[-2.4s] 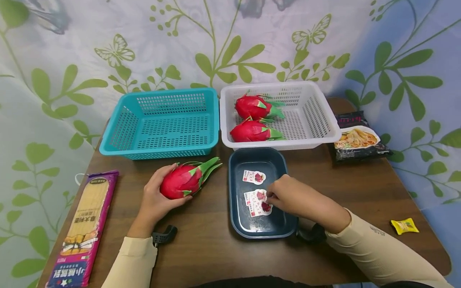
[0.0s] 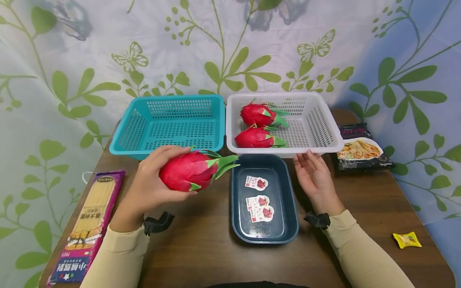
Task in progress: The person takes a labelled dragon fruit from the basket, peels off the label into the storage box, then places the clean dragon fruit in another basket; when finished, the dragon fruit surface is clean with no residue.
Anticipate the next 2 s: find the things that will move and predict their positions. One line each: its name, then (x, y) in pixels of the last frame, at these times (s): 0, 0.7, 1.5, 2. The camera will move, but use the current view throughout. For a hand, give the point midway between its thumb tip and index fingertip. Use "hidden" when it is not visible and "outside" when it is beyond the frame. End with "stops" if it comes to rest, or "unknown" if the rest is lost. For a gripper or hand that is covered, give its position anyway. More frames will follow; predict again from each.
red dragon fruit with green tips: (190, 171) (287, 120) (300, 129) (303, 134)
left hand: (195, 171) (296, 119) (302, 128) (296, 130)

